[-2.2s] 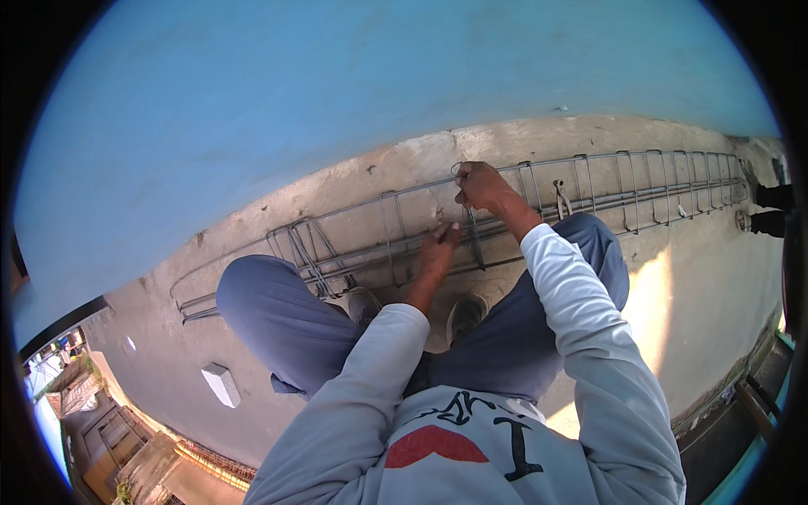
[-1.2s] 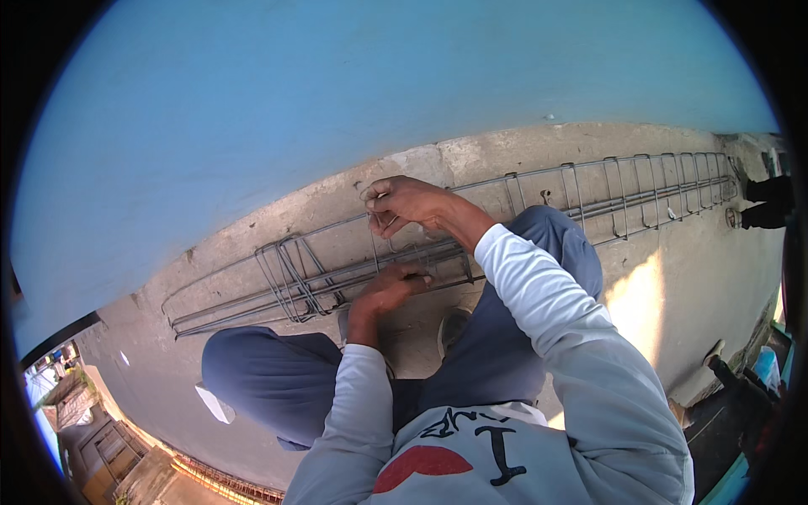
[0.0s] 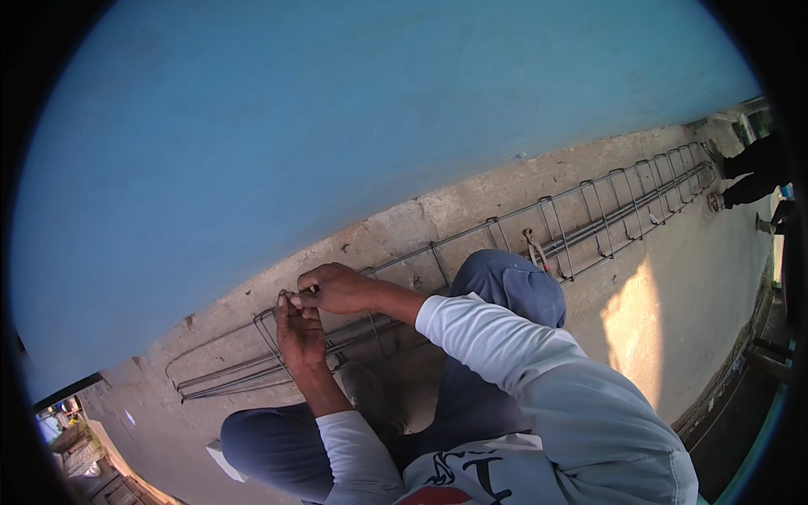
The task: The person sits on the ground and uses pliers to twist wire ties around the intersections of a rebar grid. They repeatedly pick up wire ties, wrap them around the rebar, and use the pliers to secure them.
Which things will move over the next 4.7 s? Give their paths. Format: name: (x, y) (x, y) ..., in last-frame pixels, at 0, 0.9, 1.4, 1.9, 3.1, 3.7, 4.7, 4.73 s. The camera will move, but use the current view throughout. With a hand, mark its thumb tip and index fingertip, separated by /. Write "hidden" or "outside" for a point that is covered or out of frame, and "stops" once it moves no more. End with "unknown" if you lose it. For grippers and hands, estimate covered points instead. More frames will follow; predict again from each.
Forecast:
thin tie wire: (294, 295) (266, 324) (252, 338) (243, 357) (416, 347) hidden hidden hidden
rectangular steel stirrup: (379, 326) (379, 326) (379, 326) (379, 326) (379, 326) (385, 312) stops
left hand: (278, 302)/(283, 294) (228, 290)/(233, 285) (245, 335)/(242, 338) (227, 354)/(233, 362) (363, 339)/(357, 331) (379, 275)/(376, 259) (377, 268)/(374, 264) (379, 268)/(375, 266)
right hand: (294, 300)/(308, 303) (291, 328)/(292, 330) (263, 338)/(265, 340) (257, 349)/(259, 353) (412, 349)/(417, 345) (403, 345)/(408, 341) stops

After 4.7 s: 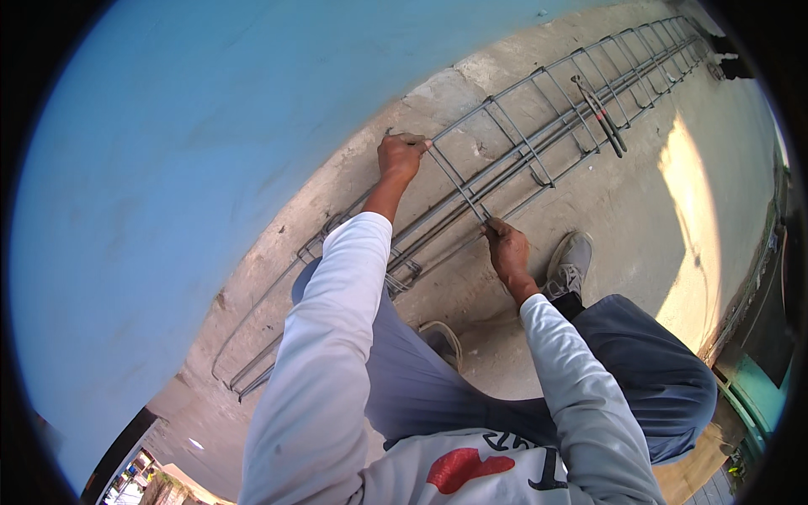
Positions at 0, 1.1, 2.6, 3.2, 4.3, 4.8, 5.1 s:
thin tie wire: hidden (512, 210) (430, 144) stops
left hand: (431, 143)/(425, 144) (433, 142)/(426, 142) (434, 138)/(426, 134) (421, 126)/(423, 134) (424, 155)/(426, 152) stops
right hand: (484, 227)/(487, 224) (524, 215)/(513, 213) (434, 147)/(431, 150) (426, 146)/(437, 150) stops

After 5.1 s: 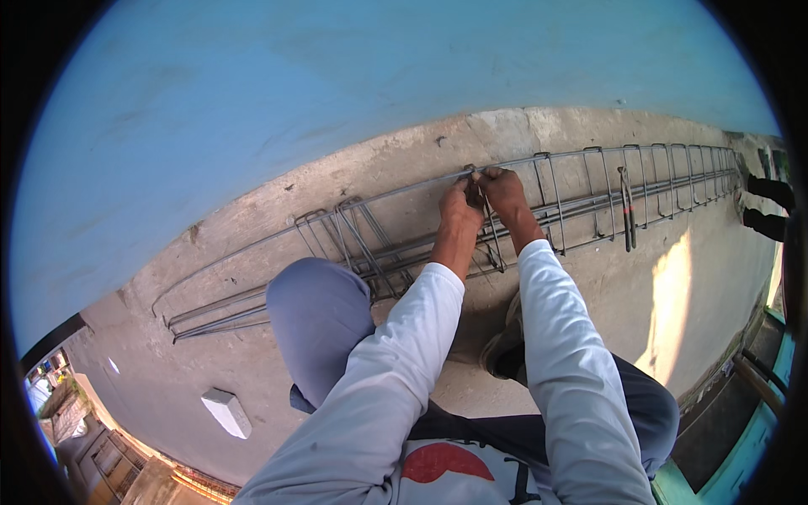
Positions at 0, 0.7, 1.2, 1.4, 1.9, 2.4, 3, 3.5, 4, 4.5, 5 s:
thin tie wire: (476, 174) (474, 176) (478, 172) (468, 172) (471, 170) (472, 168) (472, 169) (470, 169) (478, 173) (489, 171) (473, 156)
left hand: (462, 177)/(463, 173) (460, 177)/(458, 173) (466, 166)/(463, 168) (455, 165)/(452, 164) (470, 164)/(469, 162) (469, 166)/(470, 163) (470, 158)/(473, 155) (464, 159)/(467, 156) (469, 175)/(471, 173) (475, 176)/(476, 173) (485, 172)/(477, 171)
right hand: (473, 176)/(478, 182) (472, 177)/(479, 182) (477, 176)/(484, 181) (470, 176)/(478, 179) (473, 177)/(480, 179) (474, 177)/(480, 179) (470, 177)/(475, 176) (470, 175)/(478, 176) (480, 182)/(489, 187) (508, 174)/(514, 181) (473, 148)/(476, 145)

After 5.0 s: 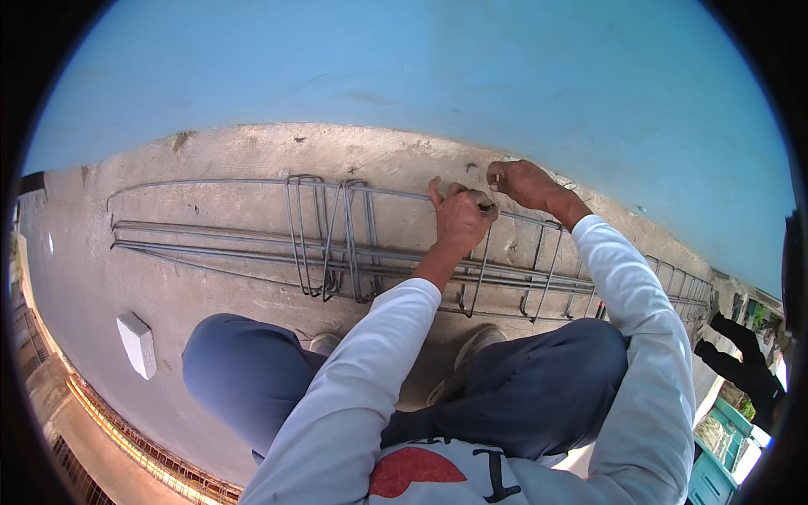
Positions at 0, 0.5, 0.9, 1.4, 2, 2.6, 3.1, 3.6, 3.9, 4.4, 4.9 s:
pliers with red and black handles: hidden hidden hidden hidden hidden (604, 289) (600, 262) (545, 187) (541, 180) stops
thin tie wire: (492, 193) (497, 204) (498, 208) (491, 198) (508, 179) (508, 179) (508, 179) (508, 179) (508, 179) (508, 179) (509, 186)
left hand: (496, 212)/(488, 209) (491, 210)/(484, 207) (491, 212)/(484, 208) (491, 216)/(482, 205) (488, 209)/(478, 195) (492, 210)/(480, 195) (492, 212)/(481, 197) (495, 217)/(485, 199) (496, 216)/(486, 202) (496, 216)/(486, 203) (482, 207)/(487, 195)
right hand: (497, 185)/(500, 184) (508, 208)/(508, 204) (507, 214)/(510, 220) (495, 177)/(496, 182) (519, 250)/(513, 264) (591, 306)/(612, 289) (601, 286)/(602, 266) (567, 205)/(537, 181) (564, 198)/(526, 181) (555, 182)/(548, 160) (549, 178)/(551, 160)

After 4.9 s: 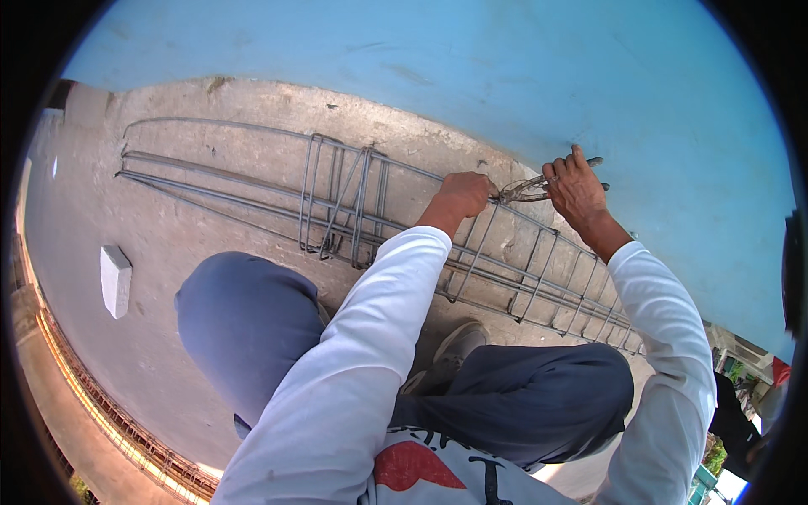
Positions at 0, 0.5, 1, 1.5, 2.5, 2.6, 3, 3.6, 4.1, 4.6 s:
pliers with red and black handles: (545, 184) (545, 188) (555, 200) (563, 201) (545, 200) (549, 202) (542, 202) (544, 206) (538, 188) (548, 194)
thin tie wire: (515, 188) (517, 185) (536, 190) (526, 191) (506, 194) (513, 195) (508, 201) (509, 203) (507, 199) (514, 202)
left hand: (486, 205)/(492, 196) (484, 206)/(488, 198) (524, 211)/(521, 185) (542, 219)/(543, 196) (486, 224)/(476, 220) (490, 226)/(481, 221) (480, 230)/(475, 224) (486, 229)/(481, 225) (485, 228)/(481, 225) (501, 219)/(486, 206)
right hand: (553, 186)/(557, 169) (550, 194)/(559, 183) (555, 214)/(580, 224) (576, 209)/(574, 180) (550, 202)/(577, 217) (554, 204)/(582, 224) (544, 202)/(577, 223) (564, 228)/(564, 214) (558, 185)/(553, 162) (566, 203)/(567, 180)

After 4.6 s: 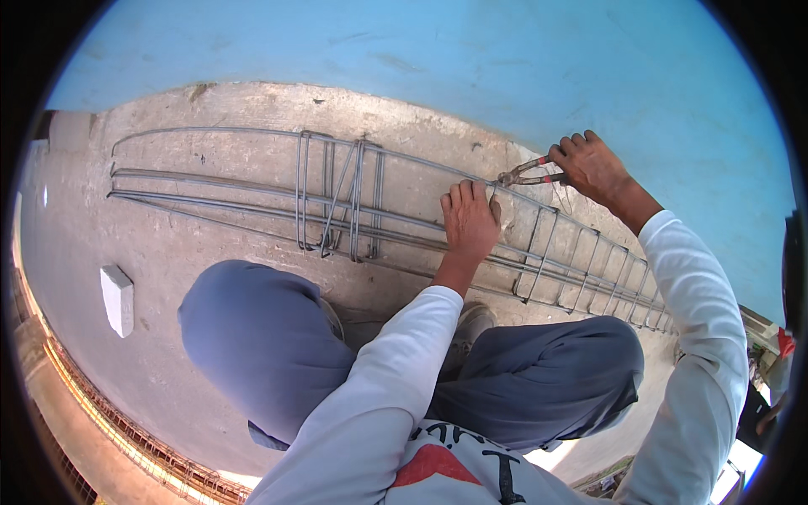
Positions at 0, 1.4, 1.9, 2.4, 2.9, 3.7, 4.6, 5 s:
pliers with red and black handles: (543, 170) (552, 178) (554, 181) (554, 170) (559, 196) (557, 195) (546, 187) (533, 170)
thin tie wire: (509, 182) (556, 147) (559, 152) (563, 158) (567, 163) hidden (552, 185) (534, 170)
left hand: (497, 200)/(480, 188) (541, 190)/(539, 173) (550, 189)/(551, 164) (548, 181)/(550, 168) (547, 195)/(548, 181) (555, 193)/(556, 185) (518, 154)/(510, 151) (506, 147)/(520, 150)
right hand: (562, 179)/(562, 155) (578, 169)/(586, 166) (575, 193)/(591, 196) (580, 163)/(574, 148) (569, 210)/(587, 219) (574, 213)/(590, 221) (566, 207)/(559, 219) (564, 174)/(523, 203)

